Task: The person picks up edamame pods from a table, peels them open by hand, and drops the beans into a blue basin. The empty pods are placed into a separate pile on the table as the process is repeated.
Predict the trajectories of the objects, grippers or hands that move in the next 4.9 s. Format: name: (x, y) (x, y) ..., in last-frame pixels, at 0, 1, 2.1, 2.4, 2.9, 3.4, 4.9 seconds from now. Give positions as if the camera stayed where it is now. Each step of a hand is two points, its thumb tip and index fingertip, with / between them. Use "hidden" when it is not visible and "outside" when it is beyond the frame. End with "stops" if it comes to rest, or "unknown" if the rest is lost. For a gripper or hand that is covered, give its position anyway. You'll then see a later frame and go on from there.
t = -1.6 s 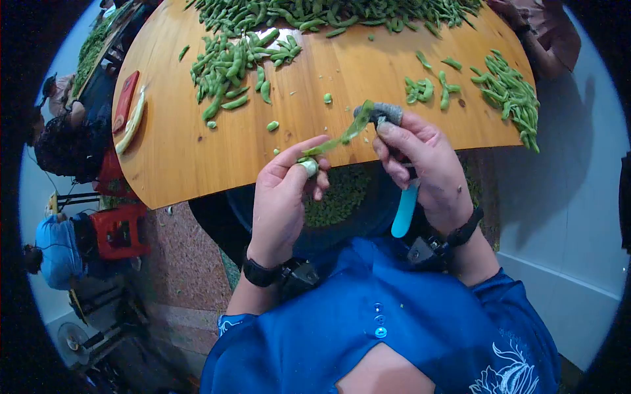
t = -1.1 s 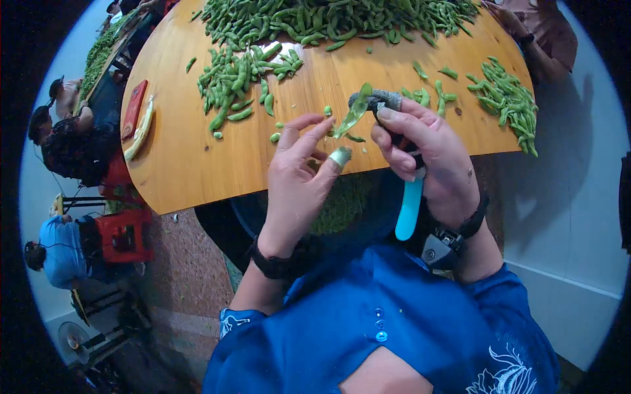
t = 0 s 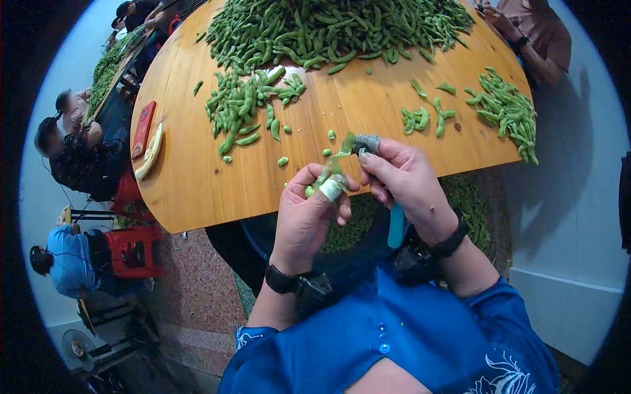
teal-handled peeling knife: (397, 215) (417, 238) (415, 244) (415, 245) (425, 247) (418, 249) (411, 250)
long green edamame pod: (335, 164) (342, 169) (356, 197) (363, 186) (359, 197) (355, 191) (356, 201)
left hand: (332, 182)/(339, 170) (351, 193)/(352, 178) (349, 192)/(356, 175) (350, 194)/(355, 177) (353, 192)/(353, 178) (348, 202)/(354, 171) (340, 204)/(350, 190)
right hand: (367, 154)/(354, 149) (375, 194)/(365, 201) (380, 192)/(365, 193) (383, 190)/(367, 189) (377, 194)/(364, 189) (368, 203)/(369, 214) (375, 201)/(358, 189)

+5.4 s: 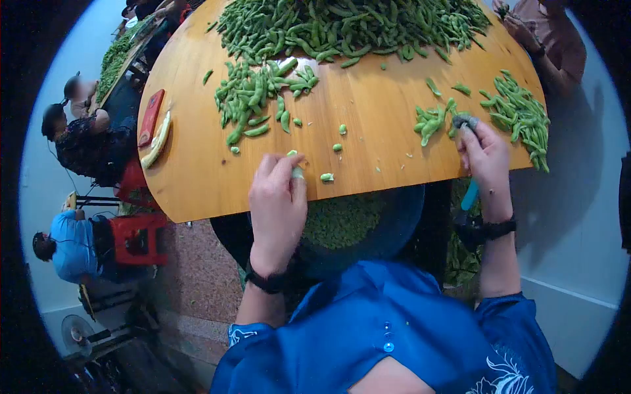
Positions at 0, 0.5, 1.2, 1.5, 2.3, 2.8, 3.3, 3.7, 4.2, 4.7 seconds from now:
teal-handled peeling knife: (472, 189) (467, 191) (411, 231) (411, 238) (410, 247) (434, 217) (459, 198) (415, 225) (414, 233) (416, 231)
short green edamame pod: (280, 107) (277, 100) (350, 167) (356, 174) (351, 179) (397, 148) (436, 138) (413, 139) stops
curved green edamame pod: (256, 131) (256, 131) (256, 131) (256, 131) (256, 131) (256, 131) (257, 131) (321, 150) (352, 170) (355, 170)
left hand: (300, 176)/(302, 165) (289, 122)/(282, 112) (347, 172)/(352, 159) (347, 178)/(358, 170) (347, 183)/(355, 171) (343, 206)/(351, 194) (252, 141)/(255, 130) (318, 160)/(318, 148) (346, 183)/(353, 154) (349, 175)/(359, 157)
right hand: (464, 129)/(457, 123) (457, 134)/(449, 123) (372, 179)/(360, 186) (377, 183)/(361, 180) (370, 192)/(357, 186) (412, 159)/(402, 145) (444, 138)/(439, 129) (382, 167)/(368, 157) (373, 182)/(362, 186) (378, 175)/(365, 179)

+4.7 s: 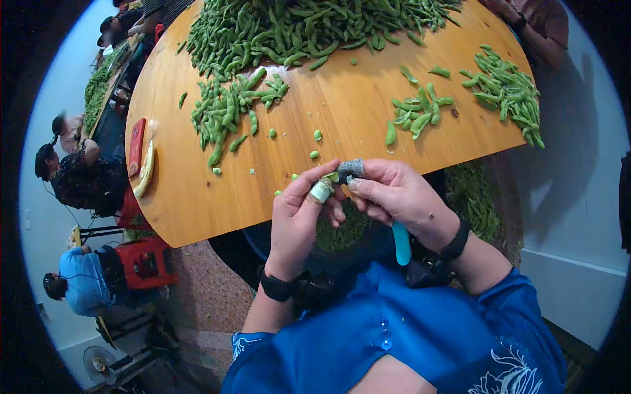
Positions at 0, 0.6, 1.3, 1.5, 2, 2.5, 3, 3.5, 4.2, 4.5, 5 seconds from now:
teal-handled peeling knife: (400, 234) (399, 245) (417, 212) (450, 185) (443, 196) (405, 223) (397, 232) (395, 230) (386, 234) stops
curved green edamame pod: (331, 178) (332, 188) (369, 139) (416, 121) hidden hidden hidden hidden hidden hidden hidden
plump green edamame pod: (253, 122) (253, 122) (253, 122) (253, 122) (257, 116) (334, 161) (332, 172) (326, 165) (317, 163) (314, 162) (322, 164)
left hand: (325, 184)/(334, 164) (316, 186)/(330, 178) (333, 212)/(343, 187) (324, 219)/(332, 205) (251, 125)/(244, 124) (333, 182)/(330, 150) (333, 185)/(334, 163) (320, 181)/(326, 157) (309, 177)/(315, 159) (306, 177)/(315, 157) (322, 175)/(325, 156)
right hand: (354, 182)/(341, 188) (355, 195)/(335, 185) (391, 149)/(376, 135) (427, 115)/(419, 109) (415, 130)/(406, 118) (354, 171)/(341, 176) (352, 176)/(337, 177) (347, 174)/(332, 182) (337, 177)/(319, 171) (336, 175)/(316, 170) (339, 175)/(324, 171)

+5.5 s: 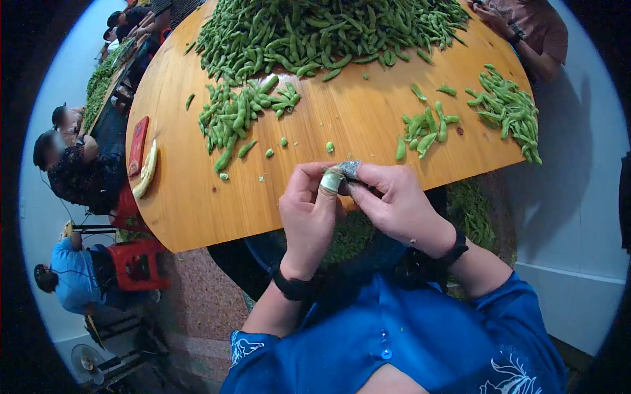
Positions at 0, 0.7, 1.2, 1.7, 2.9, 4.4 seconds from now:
plump green edamame pod: (335, 171) (329, 170) (327, 166) (326, 174) (338, 179) (336, 185)
left hand: (334, 175)/(337, 168) (324, 173)/(335, 165) (324, 178)/(331, 158) (328, 184)/(337, 163) (321, 175)/(336, 164) (328, 193)/(347, 186)
right hand: (354, 187)/(340, 179) (349, 181)/(336, 183) (346, 177)/(330, 170) (349, 186)/(334, 175) (358, 179)/(345, 176) (356, 186)/(340, 175)

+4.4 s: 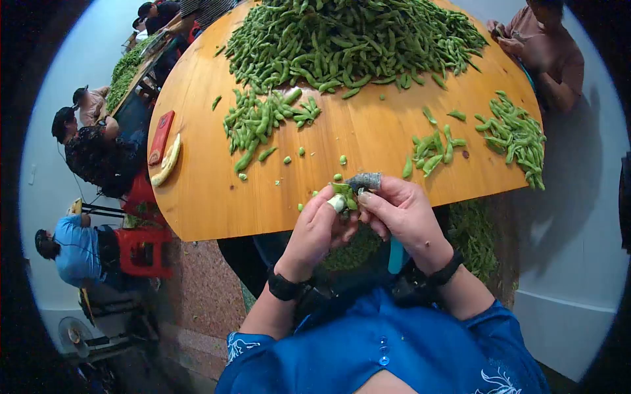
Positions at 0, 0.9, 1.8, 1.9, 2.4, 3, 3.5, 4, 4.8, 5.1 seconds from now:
teal-handled peeling knife: (396, 249) (374, 207) (451, 204) (453, 206) (418, 235) (397, 261) (394, 277) (408, 289) (404, 288) (412, 298)
plump green edamame pod: (345, 194) (354, 215) (428, 144) (426, 146) hidden hidden hidden hidden hidden hidden
small dark green edamame pod: (267, 154) (267, 154) (267, 154) (267, 154) (289, 165) (323, 197) (335, 204) (359, 225) (358, 225) (360, 231)
left hand: (337, 200)/(355, 196) (356, 228)/(352, 227) (338, 242)/(337, 234) (301, 208)/(301, 198) (283, 175)/(284, 167) (330, 195)/(326, 178) (332, 218)/(336, 185) (346, 230)/(358, 200) (355, 233)/(365, 212) (359, 240)/(367, 222)
right hand: (362, 196)/(350, 185) (363, 214)/(367, 211) (434, 144)/(428, 133) (439, 144)/(433, 128) (391, 176)/(383, 155) (358, 211)/(347, 198) (354, 225)/(342, 221) (372, 242)/(367, 248) (373, 238)/(360, 236) (379, 252)/(365, 243)

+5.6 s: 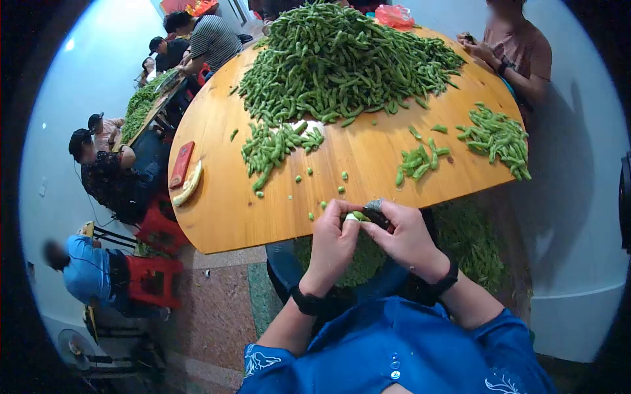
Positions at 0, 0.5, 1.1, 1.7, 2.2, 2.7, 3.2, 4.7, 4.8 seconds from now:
teal-handled peeling knife: (379, 219) (439, 162) (413, 247) (406, 267) (401, 272) (402, 274) (408, 281) (408, 271) (415, 264)
small dark green edamame pod: (360, 216) (418, 160) hidden hidden hidden hidden hidden hidden hidden
green edamame pod: (260, 181) (260, 181) (296, 179) (357, 210) (355, 216) (359, 221) (362, 227) (378, 220) (387, 211)
left hand: (350, 218)/(357, 209) (326, 224)/(325, 212) (295, 188)/(294, 181) (356, 223)/(358, 193) (353, 230)/(357, 206) (353, 229)/(362, 210) (358, 227)/(365, 221) (360, 246)/(365, 228) (363, 248)/(365, 229)
right hand: (366, 227)/(371, 216) (430, 165)/(427, 159) (380, 202)/(370, 195) (370, 224)/(362, 228) (368, 226)/(360, 229) (375, 227)/(368, 233) (375, 236)/(365, 234) (390, 226)/(380, 224) (397, 220)/(390, 217)

